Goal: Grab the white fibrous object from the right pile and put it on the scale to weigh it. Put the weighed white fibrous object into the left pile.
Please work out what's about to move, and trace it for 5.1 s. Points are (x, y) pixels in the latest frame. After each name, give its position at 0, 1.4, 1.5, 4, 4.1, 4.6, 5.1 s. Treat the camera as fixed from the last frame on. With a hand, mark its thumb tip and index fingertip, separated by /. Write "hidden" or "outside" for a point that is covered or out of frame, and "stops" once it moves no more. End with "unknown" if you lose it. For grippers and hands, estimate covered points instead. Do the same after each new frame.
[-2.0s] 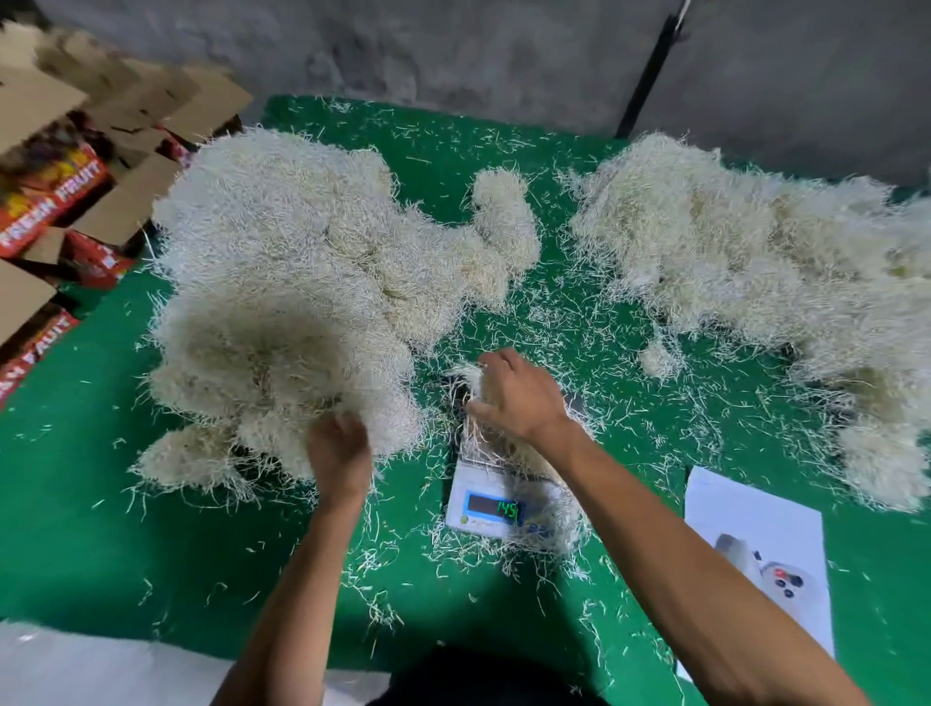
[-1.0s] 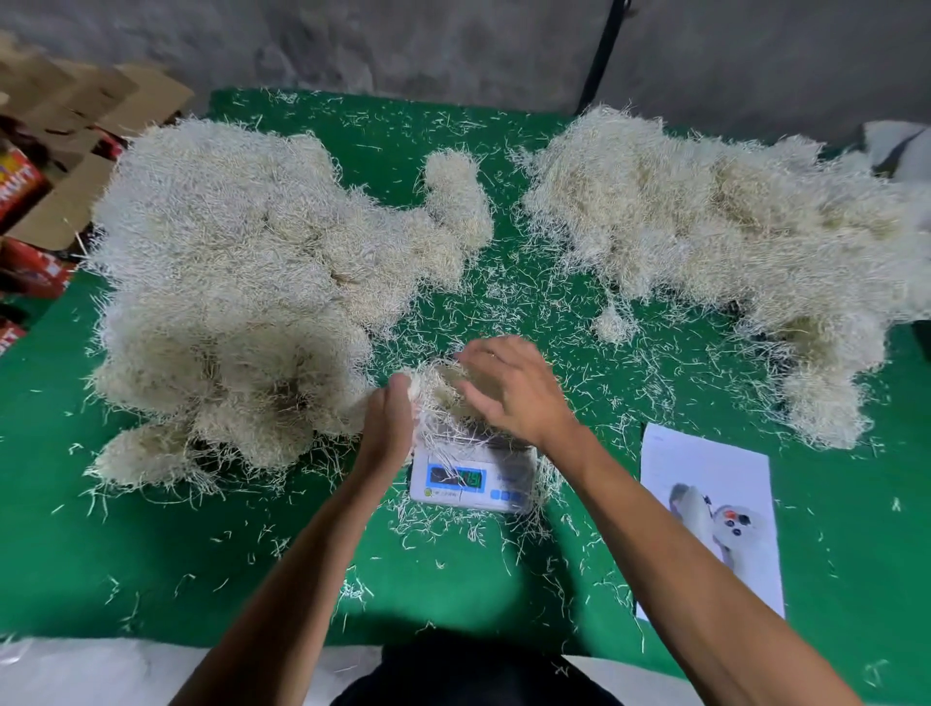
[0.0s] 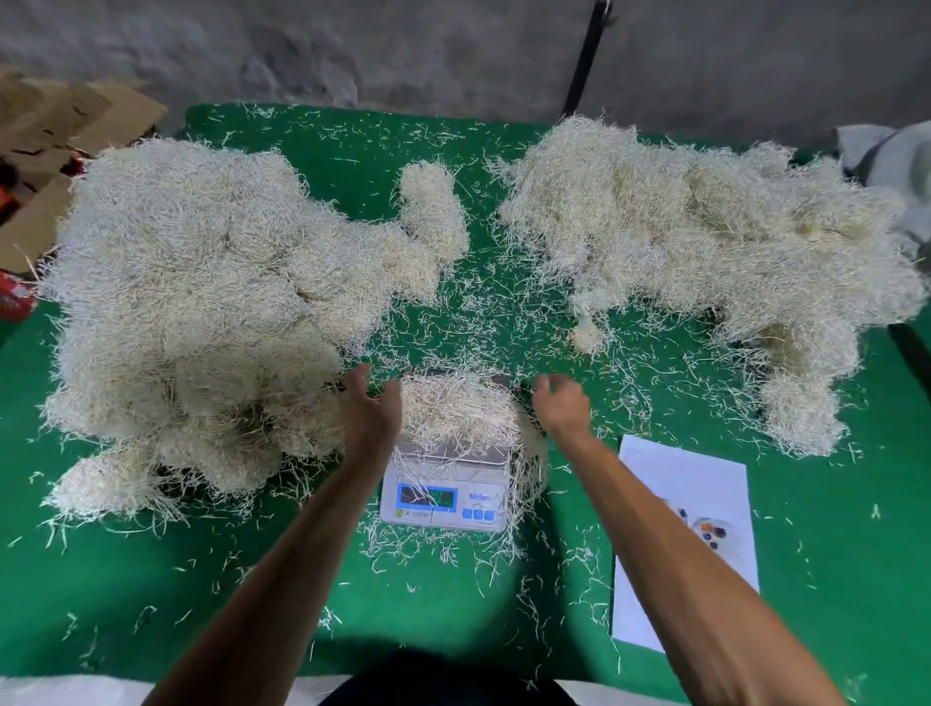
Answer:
white fibrous bundle: (457, 410) (457, 410) (457, 410) (243, 309) (222, 318) (78, 136) hidden
left hand: (391, 382)/(373, 370) (400, 387)/(393, 397) (359, 390)/(371, 411) (226, 276)/(259, 295) (193, 275)/(222, 286) (142, 261)/(156, 242) (317, 229)/(324, 224)
right hand: (541, 378)/(546, 379) (515, 412)/(532, 404) (536, 420)/(551, 408) (264, 334)/(235, 291) (244, 353)/(222, 305) (85, 152)/(119, 118) (321, 202)/(352, 182)

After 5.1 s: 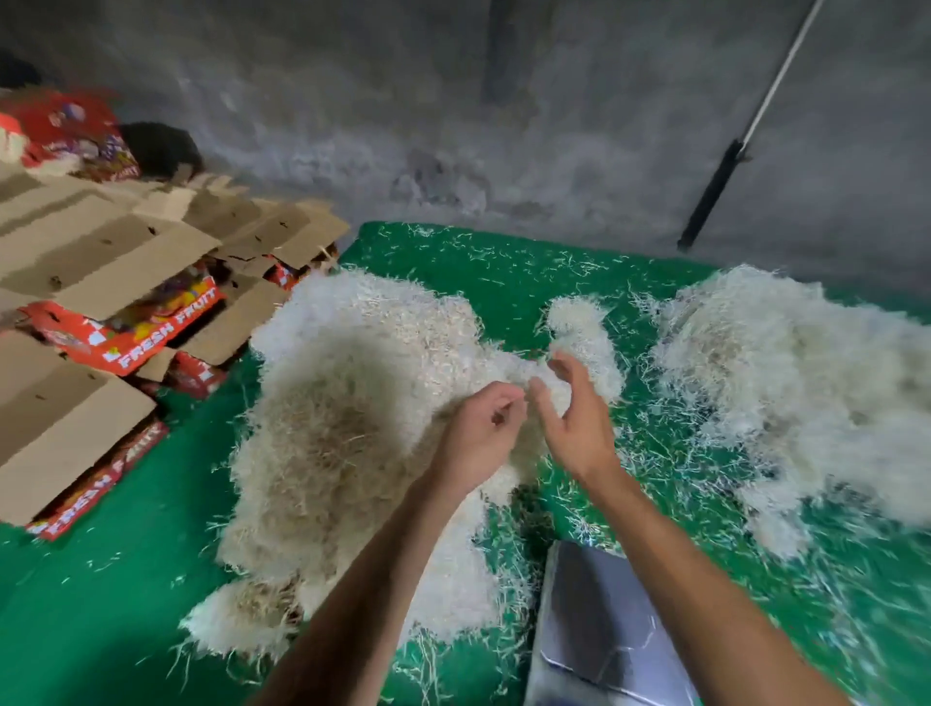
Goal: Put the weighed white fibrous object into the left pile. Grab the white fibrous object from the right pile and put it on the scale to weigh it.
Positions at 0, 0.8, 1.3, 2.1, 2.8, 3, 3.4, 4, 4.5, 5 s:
white fibrous bundle: hidden (784, 494) (732, 481) (742, 467) (637, 611) (637, 611) (637, 611) (637, 611) (642, 615) (621, 611)
left hand: (524, 405)/(529, 397) (814, 534)/(789, 455) (750, 450)/(736, 456) (755, 453)/(753, 453) (500, 669)/(510, 688) outside/(493, 695) outside outside/(503, 705) (670, 654)/(645, 579) (652, 606)/(625, 562)
right hand: (533, 378)/(555, 351) (796, 436)/(829, 416) (789, 452)/(762, 472) (798, 469)/(786, 440) (778, 687)/(782, 650) outside outside outside (673, 611)/(680, 616) (641, 445)/(635, 451)

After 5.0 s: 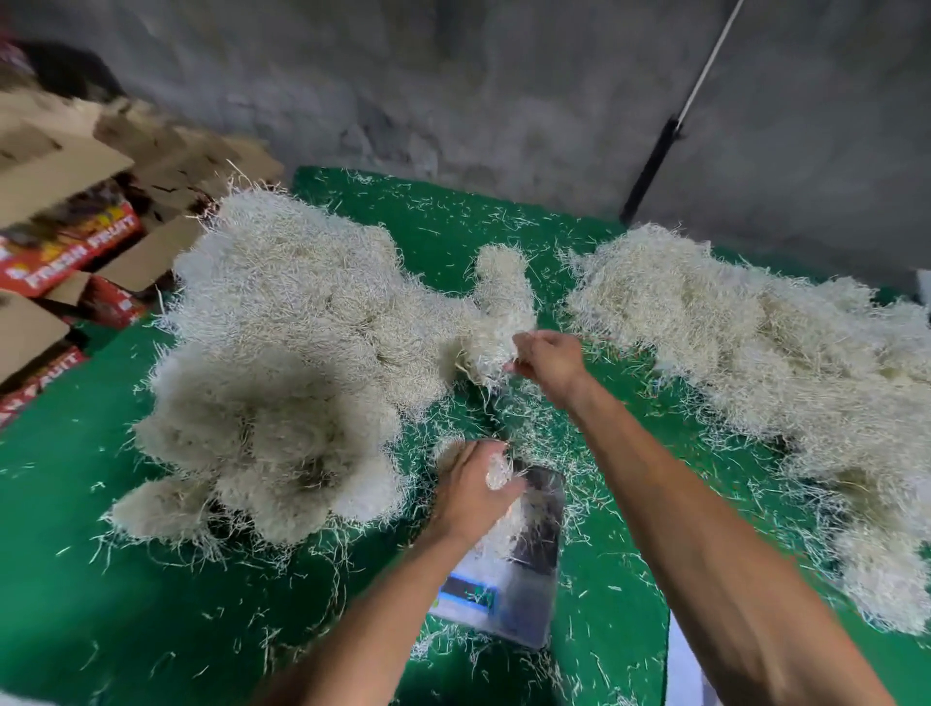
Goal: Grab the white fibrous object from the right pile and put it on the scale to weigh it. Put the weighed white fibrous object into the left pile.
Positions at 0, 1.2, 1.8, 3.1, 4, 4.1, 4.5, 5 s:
white fibrous bundle: (499, 488) (482, 495) (505, 489) (320, 368) hidden hidden hidden hidden
white fibrous bundle: hidden hidden hidden hidden hidden (408, 403) (528, 385) (624, 408)
left hand: (519, 477)/(504, 447) (429, 480)/(432, 475) (499, 458)/(508, 458) (328, 350)/(374, 373) (332, 411)/(329, 403) (337, 423)/(334, 413) (429, 433)/(440, 434) (616, 398)/(626, 416)
right hand: (520, 349)/(518, 357) (563, 476)/(545, 485) (515, 446)/(525, 439) (321, 321)/(332, 362) (384, 428)/(399, 419) (416, 395)/(417, 401) (546, 382)/(536, 375) (654, 417)/(649, 419)

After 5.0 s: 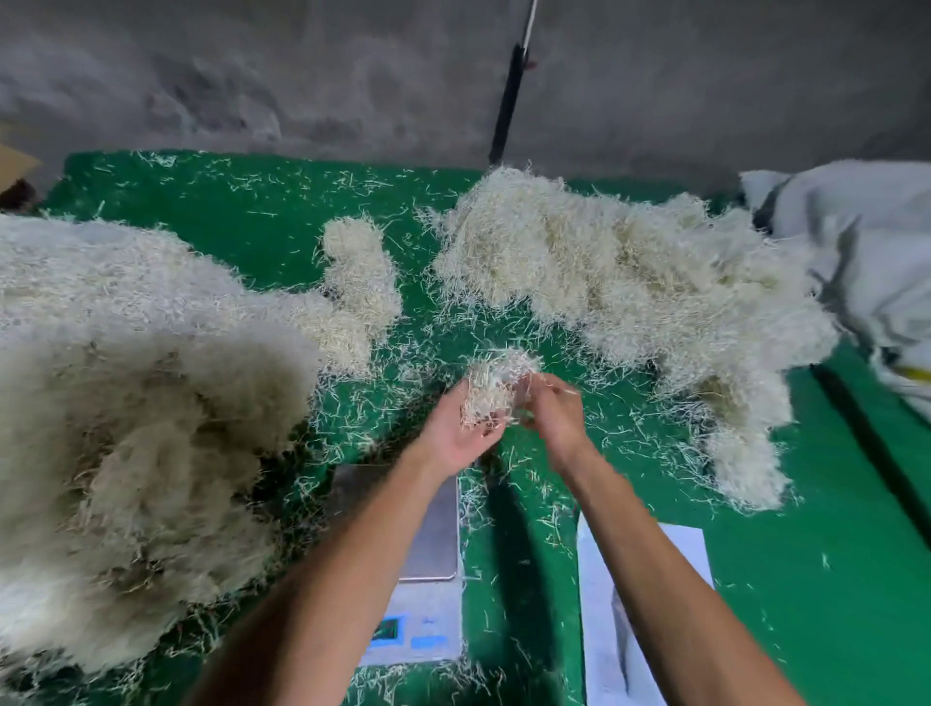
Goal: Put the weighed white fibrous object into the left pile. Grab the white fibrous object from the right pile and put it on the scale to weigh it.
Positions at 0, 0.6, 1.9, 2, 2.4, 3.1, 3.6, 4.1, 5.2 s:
white fibrous bundle: (495, 386) (546, 354) (563, 274) (568, 278) (578, 287) (517, 272) (499, 324) (479, 380) (548, 318)
left hand: (482, 379)/(500, 392) (566, 363)/(551, 328) (604, 220)/(556, 212) (628, 221)/(565, 217) (597, 289)/(586, 256) (510, 275)/(490, 247) unknown
right hand: (525, 388)/(521, 392) (604, 334)/(617, 316) (566, 320)/(589, 296) (576, 306)/(588, 299) (622, 293)/(612, 279) (629, 282)/(632, 291) unknown

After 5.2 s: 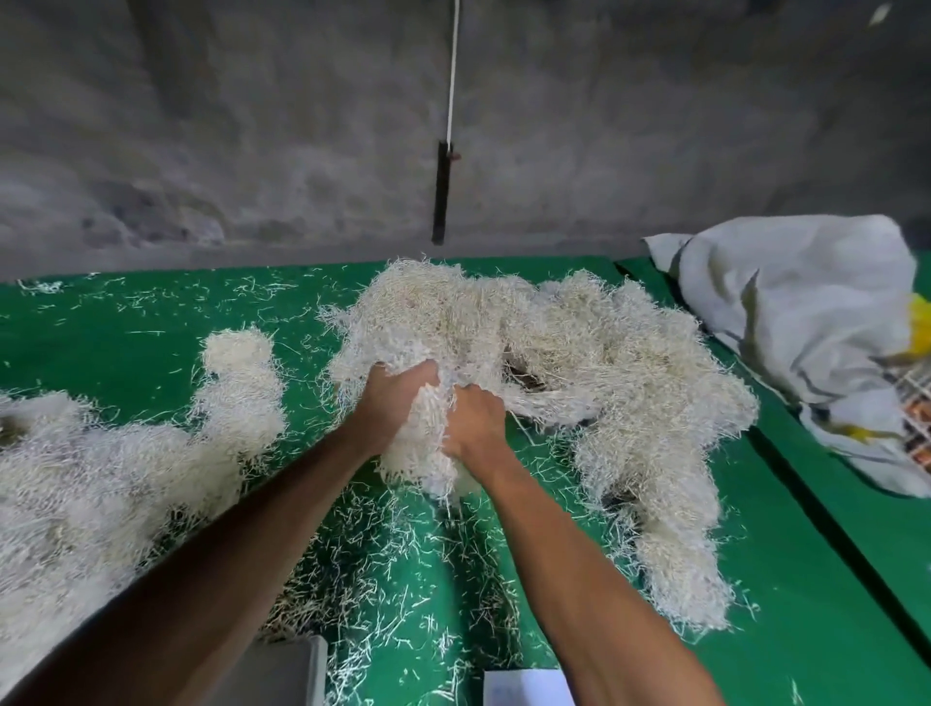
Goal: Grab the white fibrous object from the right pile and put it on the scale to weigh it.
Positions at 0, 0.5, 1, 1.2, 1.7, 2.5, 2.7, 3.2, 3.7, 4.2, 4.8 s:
white fibrous bundle: (422, 429) (346, 428) (310, 517) (268, 564) (209, 703) outside outside outside (136, 671) (189, 589) (97, 611)
left hand: (430, 376)/(421, 383) (349, 378)/(342, 393) (277, 479)/(291, 464) (217, 606)/(211, 538) outside outside outside outside (97, 684)/(66, 633) (162, 568)/(115, 537) outside
right hand: (446, 415)/(450, 420) (506, 405)/(519, 401) (277, 497)/(312, 480) (234, 575)/(288, 512) (252, 686)/(253, 681) outside outside outside/(315, 704) (127, 702)/(120, 697) (204, 488)/(210, 522) (300, 445)/(313, 442)

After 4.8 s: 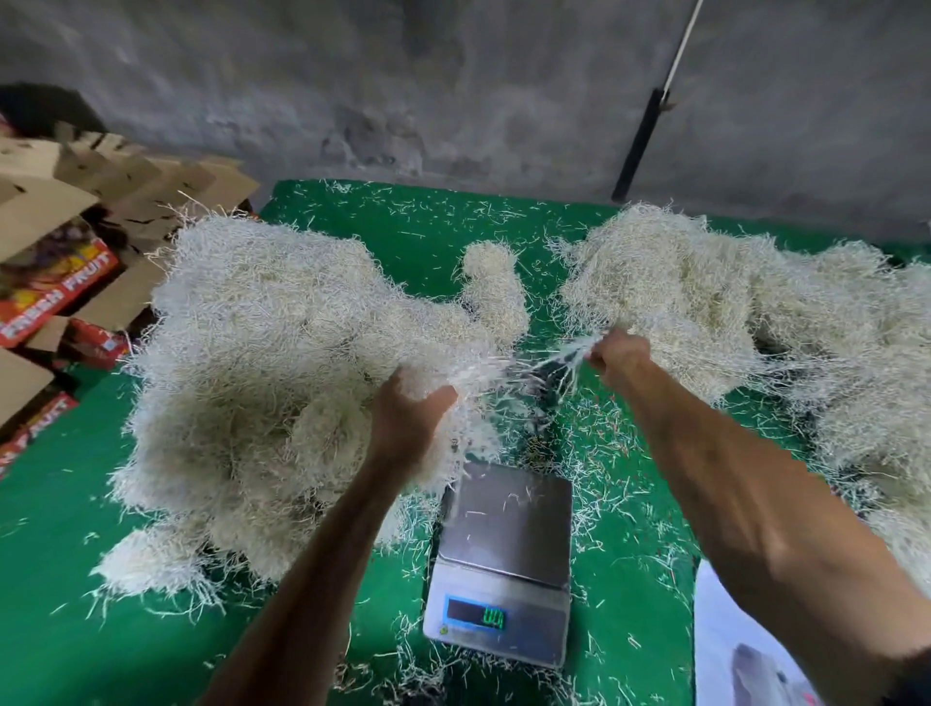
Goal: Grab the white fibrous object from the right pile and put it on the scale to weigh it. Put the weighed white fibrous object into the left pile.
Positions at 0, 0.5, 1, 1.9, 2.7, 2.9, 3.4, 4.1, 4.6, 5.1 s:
white fibrous bundle: (454, 408) (482, 414) (472, 395) (492, 413) (471, 457) (481, 468) (517, 490) (501, 509) stops
left hand: (455, 391)/(442, 390) (492, 382)/(450, 382) (490, 367)/(435, 359) (495, 370)/(495, 373) (479, 413)/(490, 428) (490, 435)/(496, 450) (498, 474)/(457, 463) (398, 647)/(396, 591) (388, 674)/(395, 625) (384, 695)/(393, 643)
right hand: (596, 335)/(595, 337) (494, 353)/(515, 360) (488, 341)/(506, 361) (521, 402)/(511, 396) (698, 346)/(717, 352) (667, 400)/(695, 410) (553, 470)/(552, 459) (603, 654)/(607, 599) (595, 705)/(593, 644) outside/(599, 657)

